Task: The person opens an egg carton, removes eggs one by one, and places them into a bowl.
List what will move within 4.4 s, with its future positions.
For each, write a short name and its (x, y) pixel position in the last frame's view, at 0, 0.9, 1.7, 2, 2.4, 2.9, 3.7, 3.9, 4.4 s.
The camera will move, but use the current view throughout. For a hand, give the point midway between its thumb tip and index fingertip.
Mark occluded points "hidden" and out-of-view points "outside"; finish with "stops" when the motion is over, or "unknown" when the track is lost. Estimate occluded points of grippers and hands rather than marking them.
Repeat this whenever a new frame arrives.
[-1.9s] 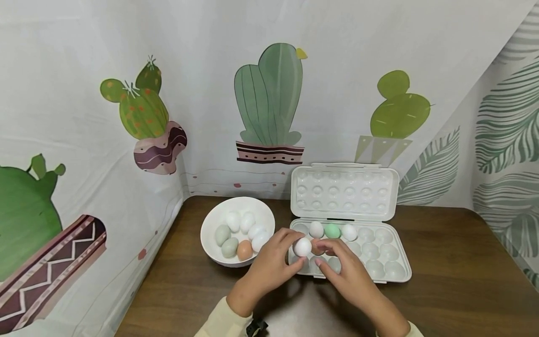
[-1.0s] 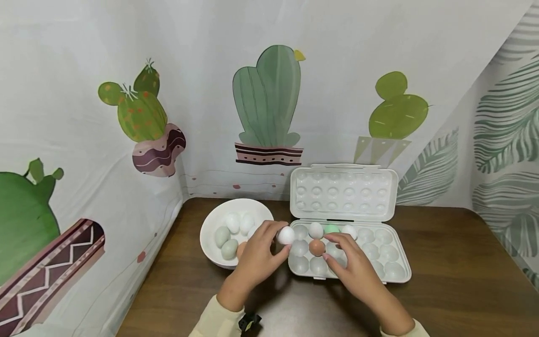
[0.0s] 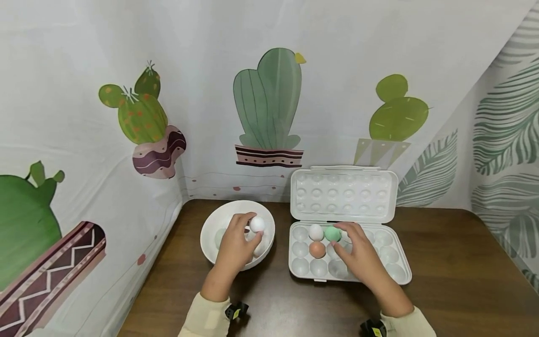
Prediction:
white egg: (257, 225) (242, 229) (242, 233) stops
left hand: (253, 223) (236, 228) (235, 232) (236, 232) (236, 232) (236, 234) (236, 233) stops
right hand: (327, 233) (335, 231) (338, 231) (338, 231) (340, 231) stops

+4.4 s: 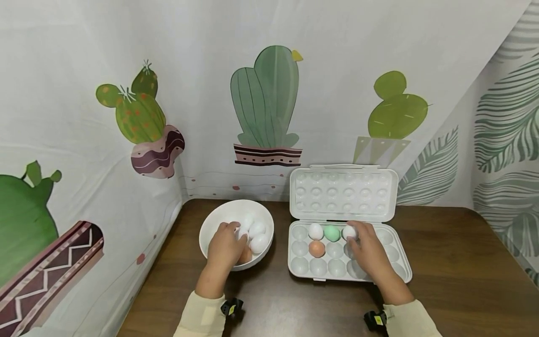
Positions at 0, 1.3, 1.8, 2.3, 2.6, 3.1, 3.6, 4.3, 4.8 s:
white egg: (349, 233) (341, 229) (334, 231) (327, 237) (322, 242) (313, 249) (307, 254) (304, 255) (297, 248)
left hand: (238, 229) (255, 226) (269, 230) (280, 237) (285, 241) (295, 250) (300, 255) (301, 254) (293, 249)
right hand: (343, 228) (335, 226) (327, 230) (320, 234) (314, 239) (305, 247) (300, 251) (298, 253) (304, 246)

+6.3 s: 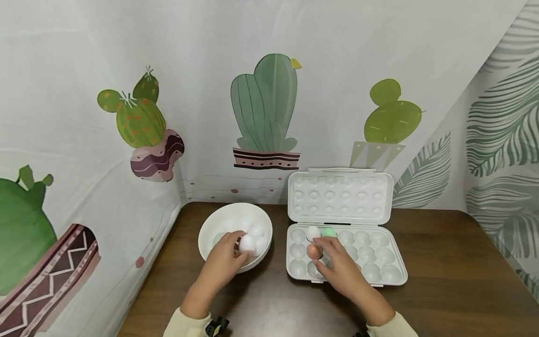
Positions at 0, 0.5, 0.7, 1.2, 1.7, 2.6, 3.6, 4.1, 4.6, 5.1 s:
brown egg: (314, 251) (314, 251) (314, 251) (314, 251) (314, 251) (314, 251) (314, 251) (313, 245) (305, 246) (298, 248)
left hand: (243, 243) (245, 246) (246, 247) (247, 249) (248, 247) (245, 246) (246, 248) (246, 241) (261, 242) (275, 247)
right hand: (307, 250) (308, 251) (308, 251) (307, 252) (307, 251) (307, 250) (307, 249) (305, 244) (300, 244) (293, 247)

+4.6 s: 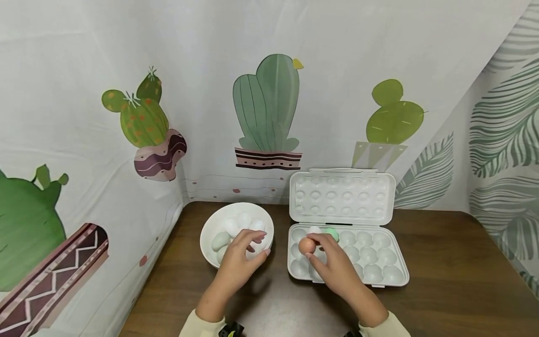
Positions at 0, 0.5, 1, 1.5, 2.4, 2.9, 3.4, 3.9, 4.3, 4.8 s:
brown egg: (307, 246) (300, 248) (296, 252) (293, 255) (293, 257) (287, 254) (276, 248) (262, 244) (253, 244) (242, 243)
left hand: (262, 242) (276, 247) (283, 251) (288, 255) (290, 257) (283, 254) (274, 246) (259, 242) (251, 242) (240, 241)
right hand: (301, 245) (294, 247) (290, 250) (287, 253) (288, 256) (291, 253) (297, 249) (306, 241) (310, 239) (314, 238)

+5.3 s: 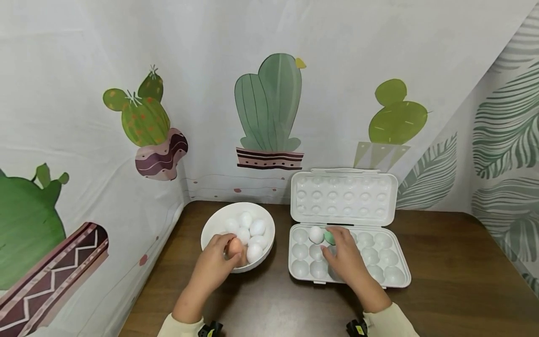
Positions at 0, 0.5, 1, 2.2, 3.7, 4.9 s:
brown egg: (235, 247) (233, 250) (232, 252) (232, 254) hidden (229, 257)
mint green egg: (329, 237) (329, 237) (330, 236) (331, 236) (333, 232) (317, 239)
left hand: (232, 244) (231, 247) (230, 250) (230, 251) (232, 241) (275, 239)

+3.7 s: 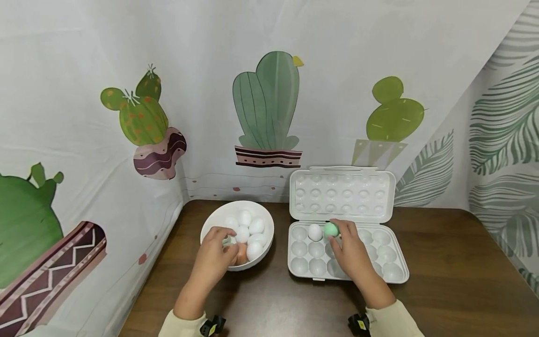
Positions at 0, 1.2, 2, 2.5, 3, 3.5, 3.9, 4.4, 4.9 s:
mint green egg: (331, 229) (315, 237) (304, 248) (300, 251) (298, 251) (293, 247) (283, 240) (268, 233) (255, 228)
left hand: (231, 240) (274, 237) (289, 246) (294, 251) (296, 251) (290, 248) (280, 239) (266, 231) (253, 227)
right hand: (324, 228) (308, 236) (296, 247) (295, 250) (293, 251) (295, 246) (300, 239) (306, 232) (310, 228)

